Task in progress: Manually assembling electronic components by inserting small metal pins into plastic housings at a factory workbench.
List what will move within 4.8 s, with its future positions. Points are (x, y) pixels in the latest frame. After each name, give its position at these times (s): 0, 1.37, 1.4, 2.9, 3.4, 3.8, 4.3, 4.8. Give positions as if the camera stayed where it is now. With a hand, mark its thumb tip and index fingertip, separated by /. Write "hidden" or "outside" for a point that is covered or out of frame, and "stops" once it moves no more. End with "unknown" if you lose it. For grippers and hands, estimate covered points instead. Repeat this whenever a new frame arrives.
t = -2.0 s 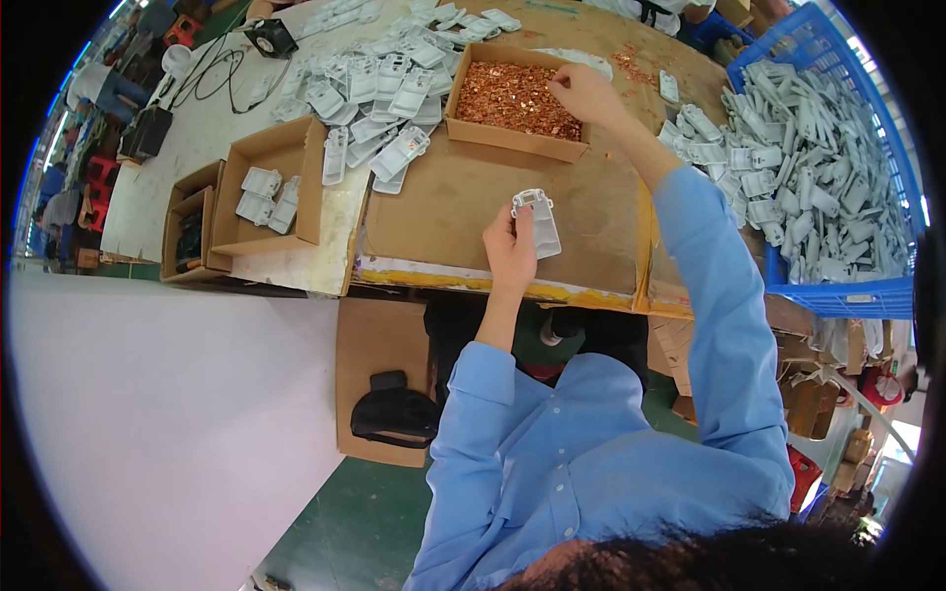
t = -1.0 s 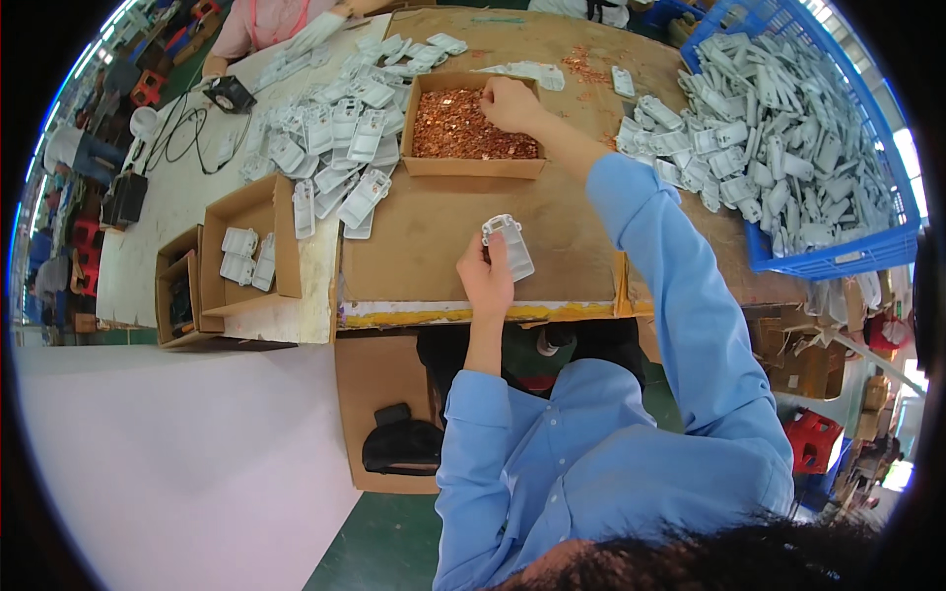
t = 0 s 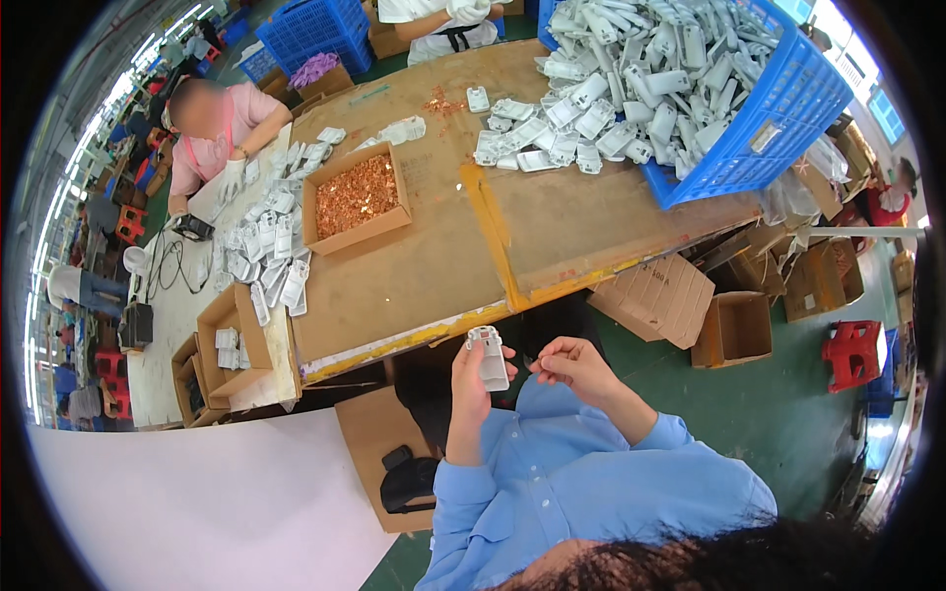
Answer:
white plastic housing: (489, 359) (525, 362) stops
left hand: (473, 340)/(493, 338) (533, 370)/(537, 352) (533, 370)/(536, 353) (526, 367)/(535, 360) (526, 369)/(535, 361) (523, 366)/(530, 358) (528, 369)/(533, 359) (530, 369)/(534, 357)

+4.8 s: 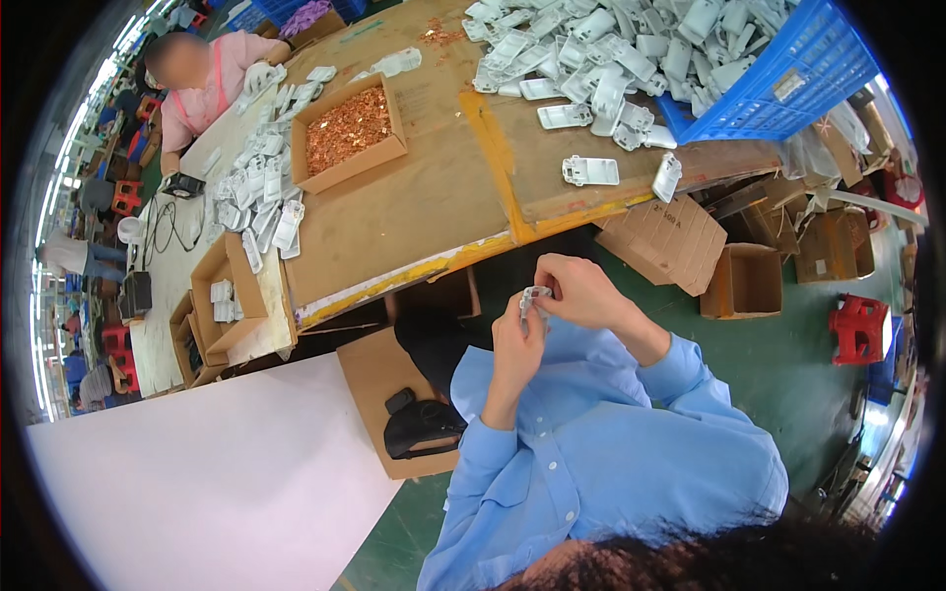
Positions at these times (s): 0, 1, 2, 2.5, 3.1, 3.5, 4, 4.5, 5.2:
white plastic housing: (534, 301) (356, 270) hidden hidden hidden hidden hidden hidden hidden
white plastic housing: hidden hidden (617, 150) (425, 217) (440, 228) (446, 229) (446, 230) (443, 232) (432, 233)
left hand: (534, 306)/(539, 294) (359, 266)/(353, 260) (388, 210)/(388, 202) (410, 211)/(420, 205) (420, 209)/(420, 202) (424, 211)/(424, 205) (425, 210)/(426, 206) (422, 211)/(422, 206) (410, 212)/(409, 207)
right hand: (541, 298)/(546, 285) (587, 164)/(616, 136) (607, 175)/(602, 157) (442, 252)/(434, 255) (361, 131)/(363, 126) (364, 133)/(367, 129) (364, 130)/(363, 127) (361, 124)/(366, 121) (458, 203)/(461, 200)

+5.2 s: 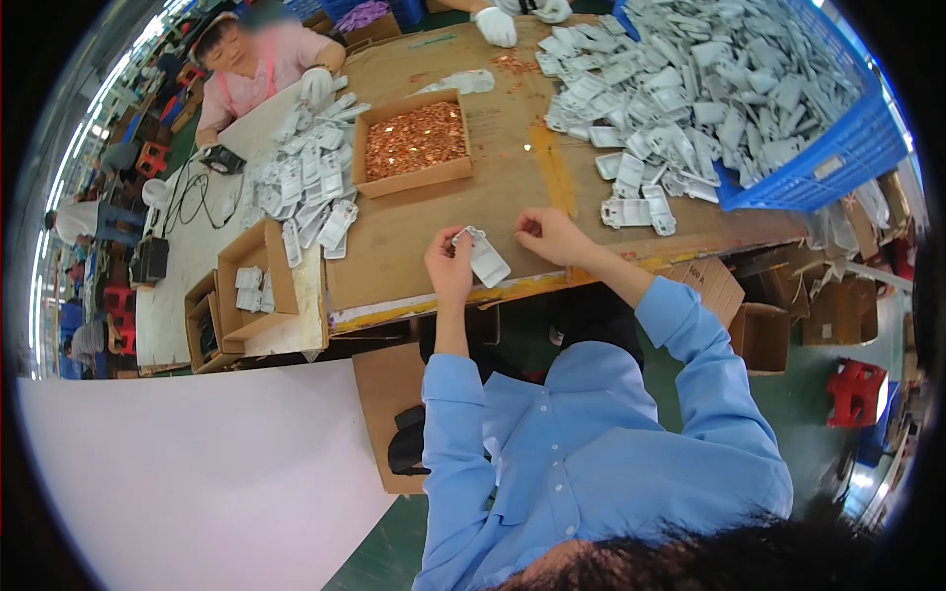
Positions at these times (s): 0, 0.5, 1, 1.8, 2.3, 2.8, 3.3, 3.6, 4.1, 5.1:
white plastic housing: (485, 259) (475, 256) (501, 313) (551, 334) (566, 337) (579, 338) stops
left hand: (466, 234)/(466, 229) (456, 230)/(456, 227) (477, 288)/(493, 286) (555, 334)/(552, 319) (571, 342)/(566, 327) (578, 346)/(577, 328) stops
right hand: (517, 234)/(519, 231) (527, 233)/(524, 227) (533, 223)/(526, 219) (580, 323)/(581, 316) (577, 336)/(581, 328) (581, 341)/(581, 313) (581, 337)/(578, 310) (578, 339)/(571, 317) (578, 339)/(578, 311) (582, 339)/(592, 330)

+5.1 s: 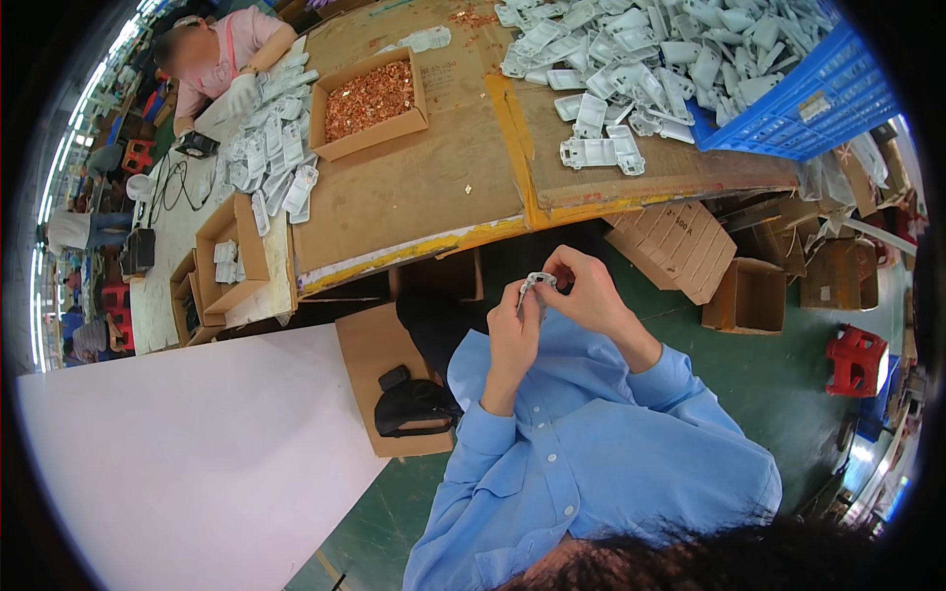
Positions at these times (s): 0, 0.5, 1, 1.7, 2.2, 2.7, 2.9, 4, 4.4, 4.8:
white plastic housing: (534, 288) (537, 289) (534, 289) (535, 291) (534, 293) (534, 294) (530, 295) (261, 170) hidden hidden
white plastic housing: (588, 152) (588, 152) (588, 152) (588, 152) (588, 152) (588, 152) (588, 152) (588, 152) (585, 150) (464, 180)
left hand: (531, 290)/(535, 282) (534, 292)/(537, 283) (532, 292)/(535, 285) (535, 296)/(536, 286) (536, 296)/(538, 287) (536, 297)/(537, 288) (534, 296)/(534, 288) (265, 162)/(253, 173) (354, 173)/(338, 168) (446, 213)/(438, 194)
right hand: (541, 286)/(552, 276) (544, 288)/(556, 278) (544, 291)/(553, 279) (543, 291)/(553, 279) (542, 292)/(553, 281) (540, 292)/(552, 280) (537, 293)/(548, 281) (567, 172)/(578, 138) (574, 172)/(588, 139) (451, 169)/(464, 159)

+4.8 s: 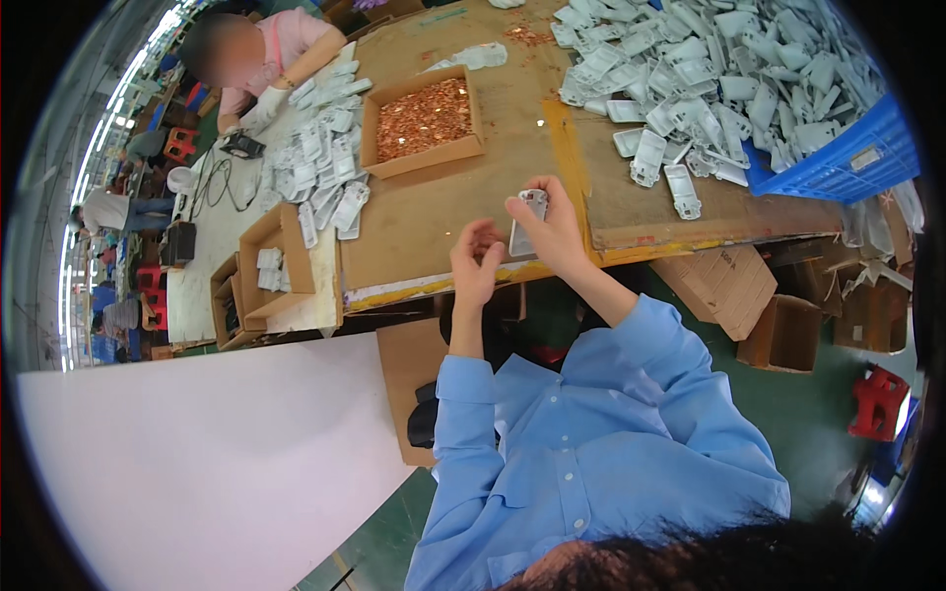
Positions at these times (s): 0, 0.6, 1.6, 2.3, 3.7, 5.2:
white plastic housing: (526, 222) (456, 206) (460, 215) (496, 255) (566, 326) (564, 324)
left hand: (501, 243)/(494, 222) (466, 221)/(466, 213) (468, 230)/(460, 214) (505, 270)/(492, 236) (568, 339)/(558, 301) (563, 315)/(571, 311)
right hand: (511, 203)/(524, 192) (523, 228)/(519, 220) (535, 222)/(537, 217) (574, 273)/(568, 275) (567, 313)/(579, 287) (571, 314)/(585, 307)

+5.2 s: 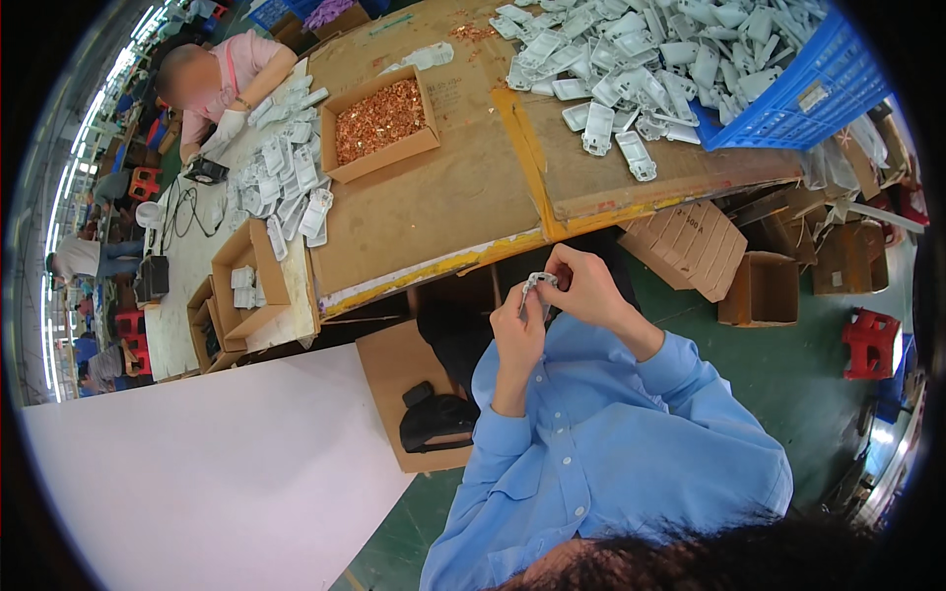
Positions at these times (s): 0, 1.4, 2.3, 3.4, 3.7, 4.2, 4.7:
white plastic housing: (535, 291) (532, 290) (277, 176) hidden hidden hidden hidden
white plastic housing: (636, 155) (636, 155) (627, 143) (465, 221) (432, 219) (421, 201) (404, 210)
left hand: (534, 287)/(541, 283) (538, 288)/(541, 283) (284, 165)/(269, 169) (440, 215)/(435, 202) (422, 214)/(418, 204) (414, 212)/(407, 206) (418, 220)/(392, 207)
right hand: (541, 286)/(554, 277) (545, 286)/(549, 273) (615, 165)/(623, 147) (478, 237)/(461, 202) (454, 227)/(441, 192) (411, 120)/(406, 122) (415, 123)/(410, 122)

